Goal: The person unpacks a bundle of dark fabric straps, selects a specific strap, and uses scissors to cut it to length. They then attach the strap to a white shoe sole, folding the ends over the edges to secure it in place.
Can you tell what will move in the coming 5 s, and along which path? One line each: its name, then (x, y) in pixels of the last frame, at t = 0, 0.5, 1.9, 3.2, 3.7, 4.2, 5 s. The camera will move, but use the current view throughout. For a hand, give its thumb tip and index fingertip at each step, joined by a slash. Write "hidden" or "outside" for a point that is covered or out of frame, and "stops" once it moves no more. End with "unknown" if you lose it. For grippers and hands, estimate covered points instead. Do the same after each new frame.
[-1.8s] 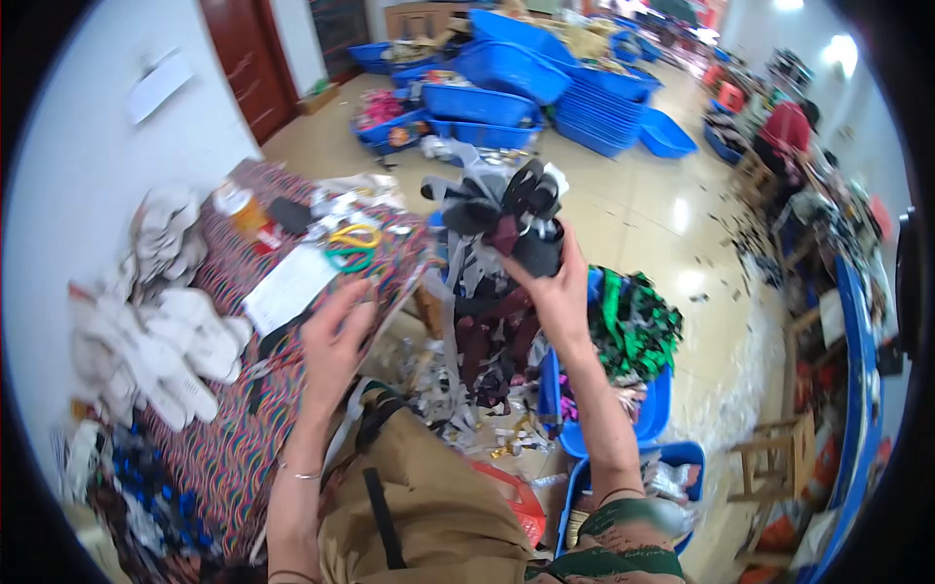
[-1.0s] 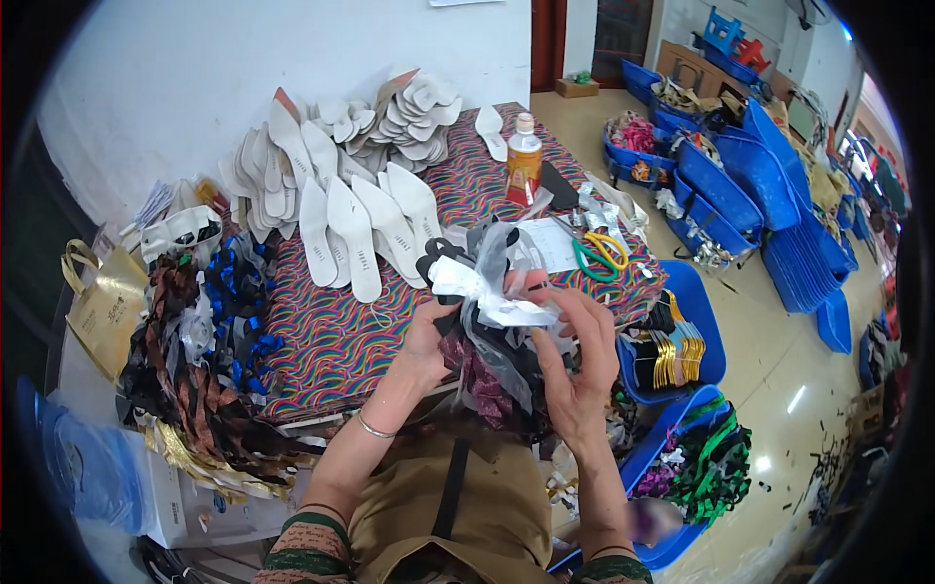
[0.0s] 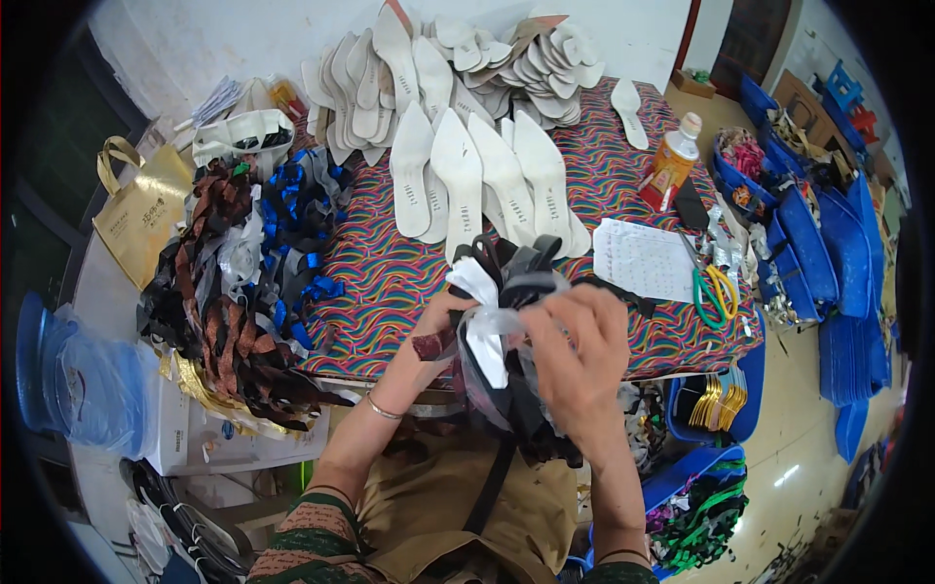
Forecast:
bundle of black, grey and maroon straps with white tag: (504, 333) (490, 325) (468, 336) (472, 360) (481, 358) (486, 356) (482, 345)
left hand: (477, 303)/(492, 288) (461, 299)/(474, 285) (440, 305)/(445, 297) (453, 314)/(449, 297) (470, 349)/(470, 311) (476, 351)/(474, 322) (485, 369)/(466, 348)
right hand: (536, 343)/(536, 313) (493, 321)/(503, 298) (480, 324)/(471, 297) (484, 311)/(482, 309) (501, 306)/(498, 302) (514, 305)/(511, 297) (516, 300)/(514, 299)

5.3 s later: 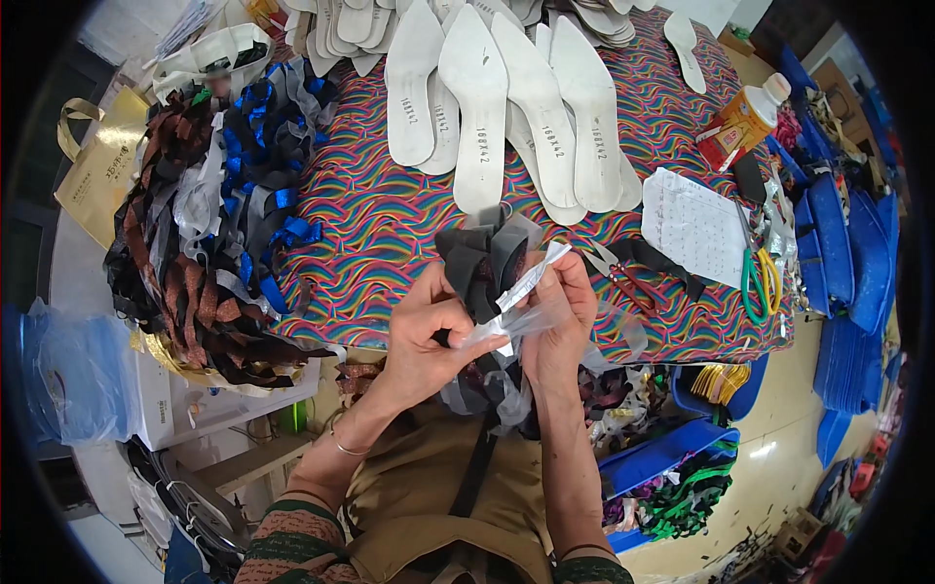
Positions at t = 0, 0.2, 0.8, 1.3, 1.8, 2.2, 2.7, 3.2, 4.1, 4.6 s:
bundle of black, grey and maroon straps with white tag: (494, 314) (491, 320) (491, 344) (487, 345) (485, 352) (483, 352) (484, 354) (482, 329) (578, 345) (563, 335)
left hand: (503, 349)/(459, 338) (496, 333)/(457, 313) (481, 298)/(488, 277) (478, 293)/(482, 287) (465, 280)/(465, 275) (465, 275)/(463, 272) (447, 275)/(424, 245) (417, 323)/(428, 308) (535, 309)/(545, 269) (553, 335)/(560, 293)
right hand: (546, 270)/(544, 263) (533, 280)/(532, 264) (508, 283)/(518, 264) (506, 284)/(523, 266) (520, 275)/(531, 259) (510, 279)/(523, 241) (509, 277)/(523, 242) (498, 492)/(474, 467) (605, 415)/(654, 376) (587, 388)/(595, 383)

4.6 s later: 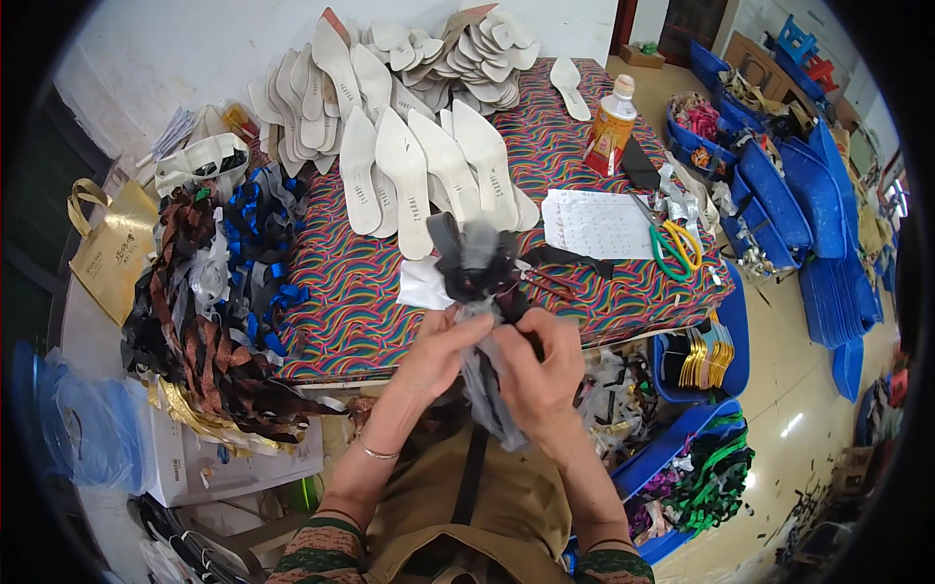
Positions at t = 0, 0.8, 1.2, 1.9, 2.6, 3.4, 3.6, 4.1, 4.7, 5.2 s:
bundle of black, grey and maroon straps with white tag: (482, 314) (493, 351) (510, 351) (453, 362) (444, 388) (373, 388) (349, 372) (360, 360) (376, 354) (398, 362)
long maroon and black strap: hidden hidden hidden (587, 364) (696, 386) (627, 478) (629, 445) (573, 350) (420, 384) (432, 355)
left hand: (479, 319)/(480, 293) (490, 335)/(494, 309) (487, 330)/(502, 312) (375, 258)/(423, 261) (284, 280)/(323, 281) (209, 325)/(193, 302) (222, 308)/(212, 280) (312, 323)/(348, 267) (352, 332)/(388, 265) (378, 340)/(400, 283)
right hand: (511, 347)/(504, 331) (531, 336)/(540, 313) (556, 320)/(552, 306) (600, 359)/(599, 355) (804, 347)/(795, 340) (844, 439)/(845, 440) (852, 425)/(849, 429) (547, 339)/(540, 344) (424, 391)/(411, 337) (424, 366)/(431, 328)

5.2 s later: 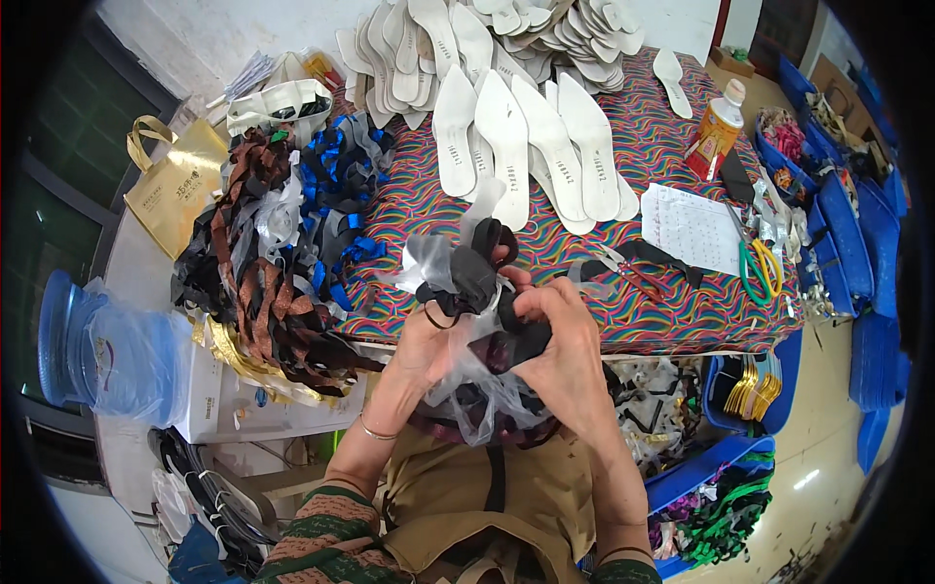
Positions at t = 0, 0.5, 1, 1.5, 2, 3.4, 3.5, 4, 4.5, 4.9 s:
bundle of black, grey and maroon straps with white tag: (482, 339) (500, 352) (506, 354) (491, 344) (465, 350) (154, 329) (138, 313) (302, 268) (248, 278) (233, 275)
long maroon and black strap: (519, 336) (546, 328) (558, 334) (581, 384) (763, 389) (726, 459) (671, 460) (366, 253) (256, 153) (286, 70)
left hand: (469, 313)/(495, 254) (498, 343)/(496, 284) (494, 329)/(499, 286) (468, 294)/(476, 290) (340, 234)/(357, 221) (63, 212)/(89, 181) (57, 201)/(79, 180) (226, 166)/(220, 174) (280, 218)/(279, 206) (249, 222)/(249, 221)
right hand: (507, 346)/(523, 308) (535, 353)/(530, 320) (546, 349)/(539, 335) (577, 389)/(560, 370) (781, 356)/(770, 354) (763, 400)/(761, 353) (688, 409)/(676, 359) (466, 195)/(461, 181) (425, 25)/(422, 46) outside

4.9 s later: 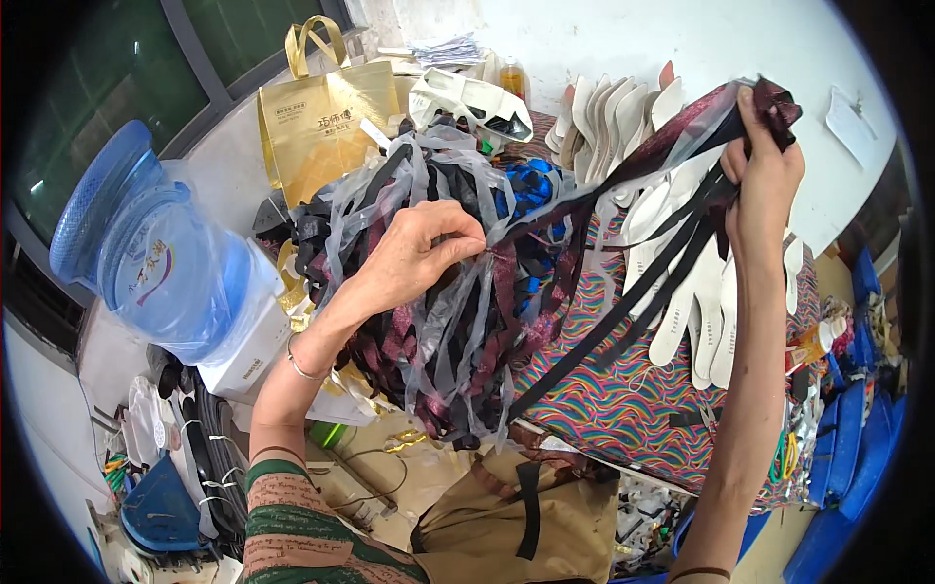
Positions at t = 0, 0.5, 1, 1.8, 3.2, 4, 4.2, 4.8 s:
bundle of black, grey and maroon straps with white tag: (424, 292) (426, 284) (424, 291) (439, 277) stops
green and yellow handled scissors: (785, 453) (785, 453) (785, 453) (785, 453) hidden (498, 388) (492, 372) (497, 361)
long maroon and black strap: (701, 197) (676, 250) (687, 304) (714, 400) (719, 369) stops
left hand: (477, 248)/(472, 244) (474, 266)/(477, 267) (475, 285)/(473, 281) (484, 321)/(486, 308) (498, 296)/(502, 287) (484, 281)/(493, 274) (481, 284)/(488, 277) (483, 295)/(486, 288)
right hand: (741, 101)/(739, 107) (743, 165)/(744, 178) (742, 230)/(743, 256) (771, 360)/(765, 363) (777, 477)/(794, 454) (493, 398)/(481, 377) (488, 374)/(472, 365) (493, 354)/(476, 356)

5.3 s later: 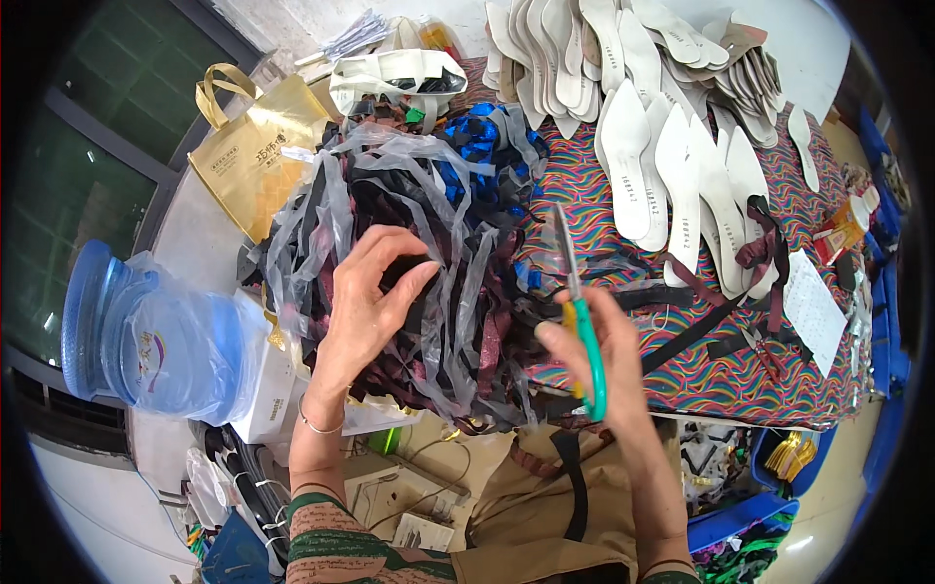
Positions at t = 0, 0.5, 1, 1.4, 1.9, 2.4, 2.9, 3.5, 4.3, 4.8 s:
bundle of black, grey and maroon straps with white tag: (402, 270) (402, 270) (388, 276) (380, 271) (375, 267) (373, 268) (393, 262) (405, 273) stops
green and yellow handled scissors: (580, 318) (775, 367) (659, 378) (601, 361) (537, 341) (502, 313) (717, 360) (848, 376) (848, 380) (848, 384)
long maroon and black strap: (745, 280) (745, 280) (745, 280) (745, 280) (745, 280) (745, 280) (745, 280) (745, 280) (850, 321) (822, 356)
left hand: (429, 268)/(422, 253) (520, 280)/(518, 263) (508, 379)/(523, 371) (464, 393)/(479, 388) (453, 402)/(471, 393) (456, 400)/(467, 393) (467, 387)/(487, 375) (493, 351)/(492, 330) (500, 320)/(499, 300) (491, 305)/(491, 288)
right hand: (542, 333)/(563, 301) (767, 367)/(795, 340) (632, 410)/(640, 355) (595, 372)/(575, 362) (529, 346)/(514, 352) (480, 305)/(501, 338) (692, 372)/(723, 330) (845, 376)/(861, 362) (876, 271)/(868, 251) unknown

